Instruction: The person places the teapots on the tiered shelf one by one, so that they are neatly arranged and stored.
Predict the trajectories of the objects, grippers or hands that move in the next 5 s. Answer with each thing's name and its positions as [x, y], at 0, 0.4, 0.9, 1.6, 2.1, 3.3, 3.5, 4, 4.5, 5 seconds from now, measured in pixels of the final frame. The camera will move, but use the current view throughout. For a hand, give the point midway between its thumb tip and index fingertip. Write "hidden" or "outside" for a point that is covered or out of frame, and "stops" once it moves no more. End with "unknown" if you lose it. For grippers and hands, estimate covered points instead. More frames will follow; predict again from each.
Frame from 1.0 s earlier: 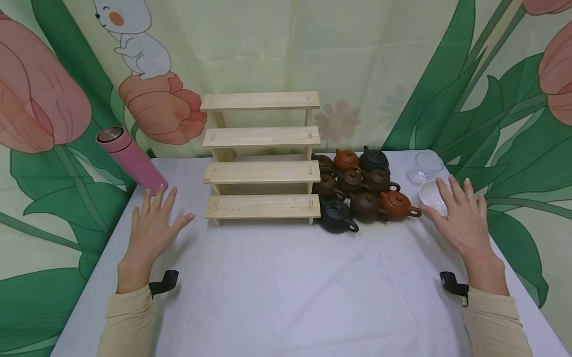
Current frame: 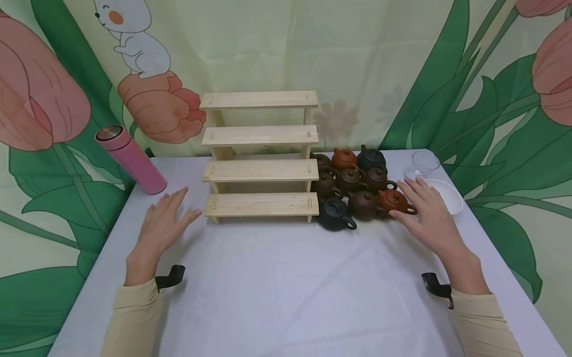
black clay teapot: [333, 214] [333, 214] [333, 214] [333, 214] [333, 214] [333, 216] [333, 216] [338, 221] [340, 213] [332, 195]
left hand: [194, 200] [202, 201] [209, 200] [215, 202] stops
right hand: [399, 197] [381, 207] [364, 220] [354, 228] [355, 225] [350, 228] [351, 228] [362, 229] [367, 222] [360, 204]

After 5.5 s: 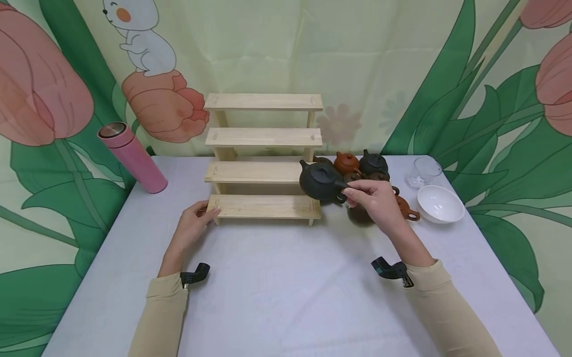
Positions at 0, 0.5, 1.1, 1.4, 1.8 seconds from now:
black clay teapot: [320, 180] [301, 155] [281, 122] [271, 109] [259, 95]
right hand: [348, 190] [328, 163] [304, 129] [291, 116] [276, 98]

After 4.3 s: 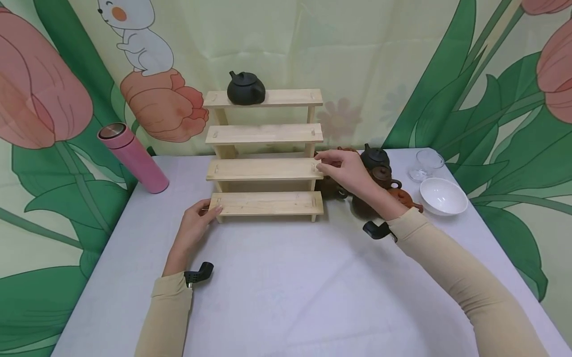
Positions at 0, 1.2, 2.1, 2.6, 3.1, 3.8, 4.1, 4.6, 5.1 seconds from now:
round brown clay teapot: [363, 207] [363, 207] [363, 207] [367, 204] [366, 204] [364, 191] [361, 182] [356, 164] [346, 142]
right hand: [319, 162] [384, 206] [392, 213] [388, 219] [385, 219] [385, 205] [384, 196] [380, 176] [369, 154]

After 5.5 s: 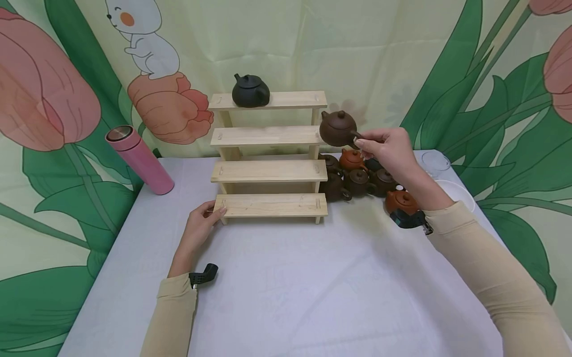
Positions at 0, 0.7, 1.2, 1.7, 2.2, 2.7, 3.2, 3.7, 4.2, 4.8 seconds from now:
round brown clay teapot: [338, 129] [316, 106] [305, 93] [297, 90] [284, 89] stops
right hand: [359, 139] [335, 115] [321, 101] [313, 96] [301, 96] [303, 98] [314, 107] [330, 135] [343, 166] [350, 191]

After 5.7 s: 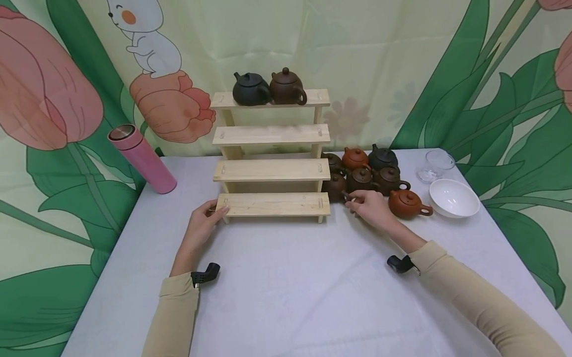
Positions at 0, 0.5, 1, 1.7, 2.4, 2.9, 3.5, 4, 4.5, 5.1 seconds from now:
dark brown clay teapot: [335, 186] [335, 187] [336, 188] [336, 192] [345, 202] [350, 196] [345, 177] [331, 160] [316, 149] [298, 139]
right hand: [350, 203] [346, 202] [345, 202] [348, 203] [360, 215] [367, 211] [364, 192] [349, 174] [334, 162] [314, 151]

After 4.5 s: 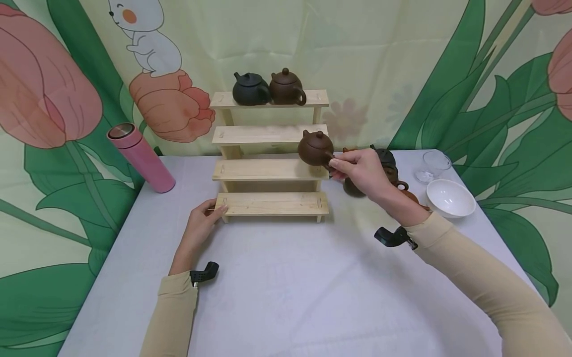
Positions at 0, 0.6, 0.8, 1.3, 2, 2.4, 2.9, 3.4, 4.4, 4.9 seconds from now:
dark brown clay teapot: [316, 149] [297, 139] [292, 137] [280, 132] [261, 126] stops
right hand: [333, 162] [313, 151] [307, 149] [295, 145] [275, 136] [272, 137] [276, 133] [293, 143] [352, 171] [372, 181]

